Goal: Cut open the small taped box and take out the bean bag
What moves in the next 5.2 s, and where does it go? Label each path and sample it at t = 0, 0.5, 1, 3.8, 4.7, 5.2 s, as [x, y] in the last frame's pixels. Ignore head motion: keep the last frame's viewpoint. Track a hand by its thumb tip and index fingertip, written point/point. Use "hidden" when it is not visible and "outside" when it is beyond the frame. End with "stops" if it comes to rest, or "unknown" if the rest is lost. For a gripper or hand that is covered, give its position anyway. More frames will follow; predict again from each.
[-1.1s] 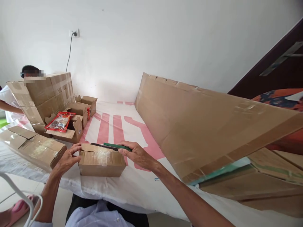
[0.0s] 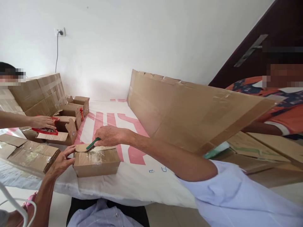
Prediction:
small taped cardboard box: [97, 160] [99, 162] [101, 162] [107, 159] [108, 161] [112, 157]
green utility knife: [94, 143] [115, 146] [136, 141] hidden hidden [138, 150]
green and yellow bag of beans: hidden hidden [102, 154] hidden [109, 154] [116, 133]
left hand: [78, 159]/[83, 149] [78, 162]/[86, 149] [81, 164]/[85, 147] [93, 170]/[86, 142] [94, 170]/[87, 144] [99, 167]/[88, 137]
right hand: [95, 145]/[103, 144] [117, 146]/[122, 151] [136, 141]/[138, 146] unknown

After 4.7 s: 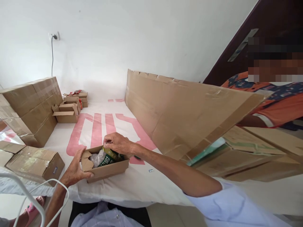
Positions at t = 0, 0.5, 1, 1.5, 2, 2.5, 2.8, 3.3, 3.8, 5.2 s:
small taped cardboard box: [106, 164] [109, 160] [110, 161] [110, 161] [106, 169] [101, 170] stops
green and yellow bag of beans: [106, 158] [111, 136] [103, 127] [90, 120] [88, 123] [89, 124] [93, 127] [93, 128] [93, 129] [91, 127]
left hand: [93, 174]/[85, 147] [97, 171]/[86, 141] [102, 144]/[97, 129] [94, 136]/[91, 125] [90, 137]/[88, 128] [89, 137]/[88, 127] [90, 139]/[91, 133] [90, 141]/[90, 135] [90, 141]/[90, 135] [89, 139]/[88, 134]
right hand: [106, 146]/[107, 148] [103, 117]/[106, 122] [89, 108]/[91, 111] [98, 130]/[95, 127] [104, 145]/[104, 144] [98, 132]/[97, 131] [100, 134]/[99, 135] [100, 136]/[100, 136] [100, 135]/[100, 136] [98, 136]/[98, 134]

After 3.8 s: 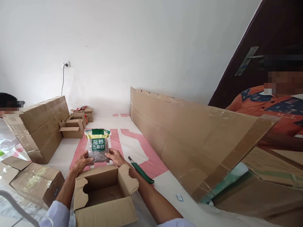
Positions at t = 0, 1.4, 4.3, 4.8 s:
small taped cardboard box: [105, 195] [105, 195] [71, 144] [70, 141]
green and yellow bag of beans: [98, 146] [96, 144] [81, 134] hidden
left hand: [95, 159]/[95, 152] [93, 157]/[93, 151] [59, 148]/[58, 149] [62, 144]/[61, 144]
right hand: [105, 153]/[104, 154] [103, 154]/[102, 151] [80, 135]/[81, 137] [79, 134]/[79, 134]

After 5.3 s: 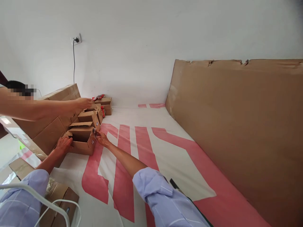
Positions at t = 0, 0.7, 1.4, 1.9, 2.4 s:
green utility knife: [180, 190] [188, 198] [194, 197] [199, 226] [199, 226]
left hand: [72, 146]/[72, 144] [67, 148]/[69, 136] [26, 221]/[33, 198] outside/[19, 220] unknown
right hand: [93, 135]/[94, 135] [196, 211]/[199, 210] [192, 207]/[190, 198] outside outside

